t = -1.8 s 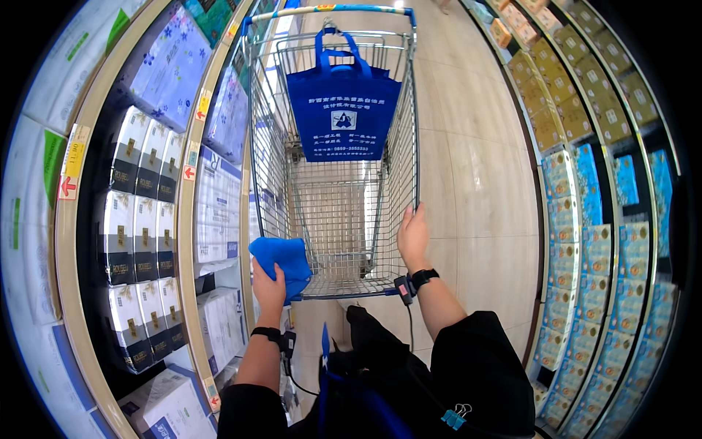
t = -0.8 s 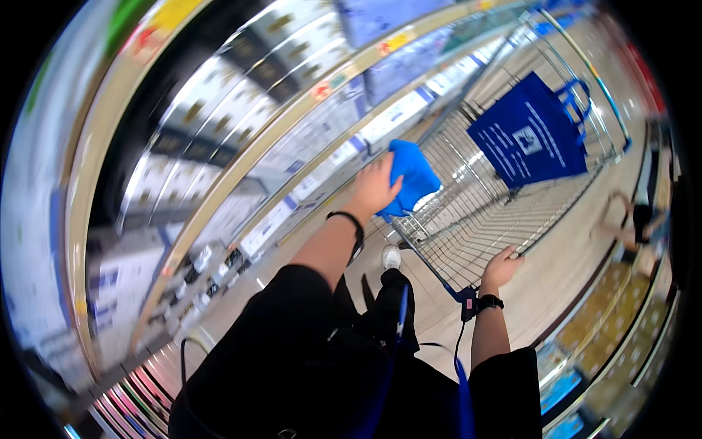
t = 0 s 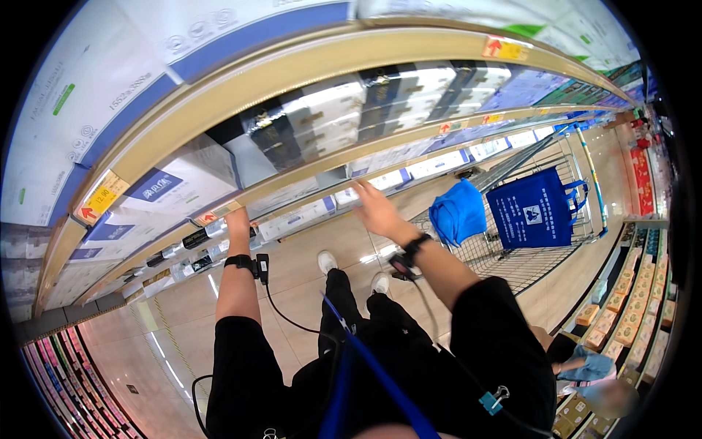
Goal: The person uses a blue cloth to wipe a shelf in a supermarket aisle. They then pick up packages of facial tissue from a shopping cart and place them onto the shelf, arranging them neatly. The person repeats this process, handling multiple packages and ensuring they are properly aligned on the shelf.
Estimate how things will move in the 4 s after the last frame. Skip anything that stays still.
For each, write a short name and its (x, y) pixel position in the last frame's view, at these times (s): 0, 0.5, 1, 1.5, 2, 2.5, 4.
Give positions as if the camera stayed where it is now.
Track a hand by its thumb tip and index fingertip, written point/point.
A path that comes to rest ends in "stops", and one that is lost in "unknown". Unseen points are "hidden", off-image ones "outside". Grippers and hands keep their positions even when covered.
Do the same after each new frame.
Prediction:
white and blue tissue pack: (287, 198) (274, 208) (286, 212) (283, 225) (513, 271) (558, 234) (500, 243)
left hand: (244, 198)/(240, 193) (258, 221)/(241, 211) (267, 235)/(245, 225) (263, 259)/(248, 241) (426, 273)/(430, 220) (528, 229)/(527, 226) (257, 186)/(264, 190)
right hand: (364, 205)/(363, 187) (293, 209)/(291, 185) (292, 226)/(285, 211) (303, 239)/(307, 234) (540, 294)/(551, 290) (576, 230)/(565, 240) (409, 225)/(407, 224)

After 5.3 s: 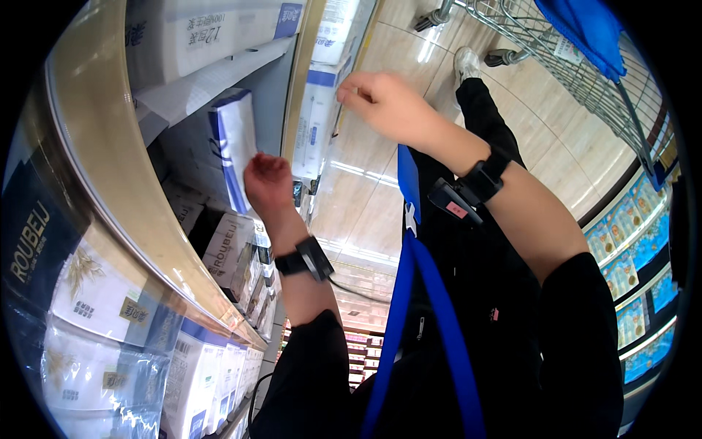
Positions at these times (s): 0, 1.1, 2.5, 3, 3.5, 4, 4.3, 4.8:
white and blue tissue pack: (223, 151) (332, 158) hidden hidden hidden hidden hidden hidden
large white and blue facial tissue pack: (208, 33) (208, 33) (208, 33) (208, 33) (208, 33) (208, 33) (208, 33) outside
left hand: (253, 160)/(255, 157) (301, 202)/(316, 184) unknown
right hand: (339, 98)/(345, 97) (370, 171)/(358, 120) unknown

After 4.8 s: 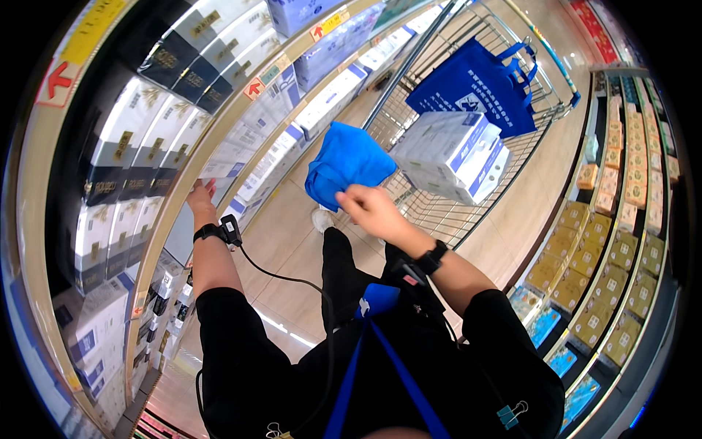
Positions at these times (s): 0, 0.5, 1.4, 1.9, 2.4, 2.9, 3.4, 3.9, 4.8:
large white and blue facial tissue pack: (252, 130) (261, 138) (261, 179) (313, 323) (478, 369) (578, 304) (589, 275) (516, 230) (460, 143)
left hand: (200, 178)/(195, 176) (207, 206)/(210, 199) (225, 269)/(226, 253) (256, 364)/(255, 358) outside unknown
right hand: (341, 197)/(351, 208) (256, 151)/(278, 159) (239, 171)/(283, 168) (288, 258)/(292, 284) (450, 288)/(444, 277) (497, 238)/(456, 235) (599, 241)/(578, 207) (572, 177)/(534, 158) (449, 100)/(415, 103)

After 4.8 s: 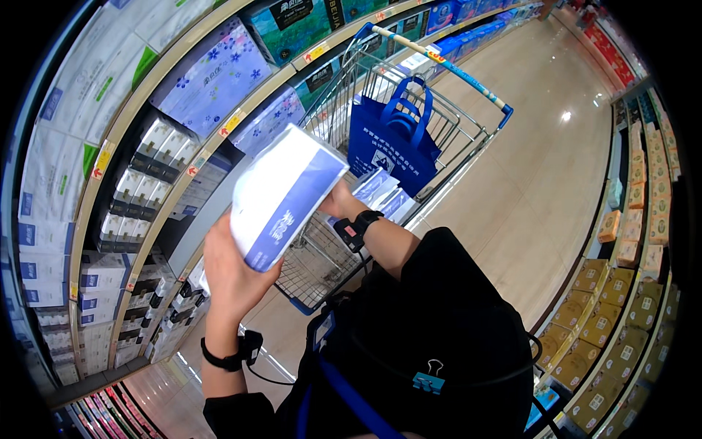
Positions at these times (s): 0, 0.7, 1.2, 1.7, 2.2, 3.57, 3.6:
large white and blue facial tissue pack: (285, 198) (321, 175) (317, 179) (305, 185) (312, 221) stops
left hand: (273, 254)/(237, 209) (324, 199)/(301, 167) (318, 203)/(298, 175) (287, 232)/(278, 217) (220, 325)/(221, 322) (180, 216)/(179, 218) (179, 215)/(179, 216)
right hand: (335, 162)/(306, 169) (361, 149)/(335, 166) (349, 151)/(341, 167) (326, 175)/(319, 183) (274, 240)/(268, 246) (224, 243)/(218, 248) (224, 245)/(219, 250)

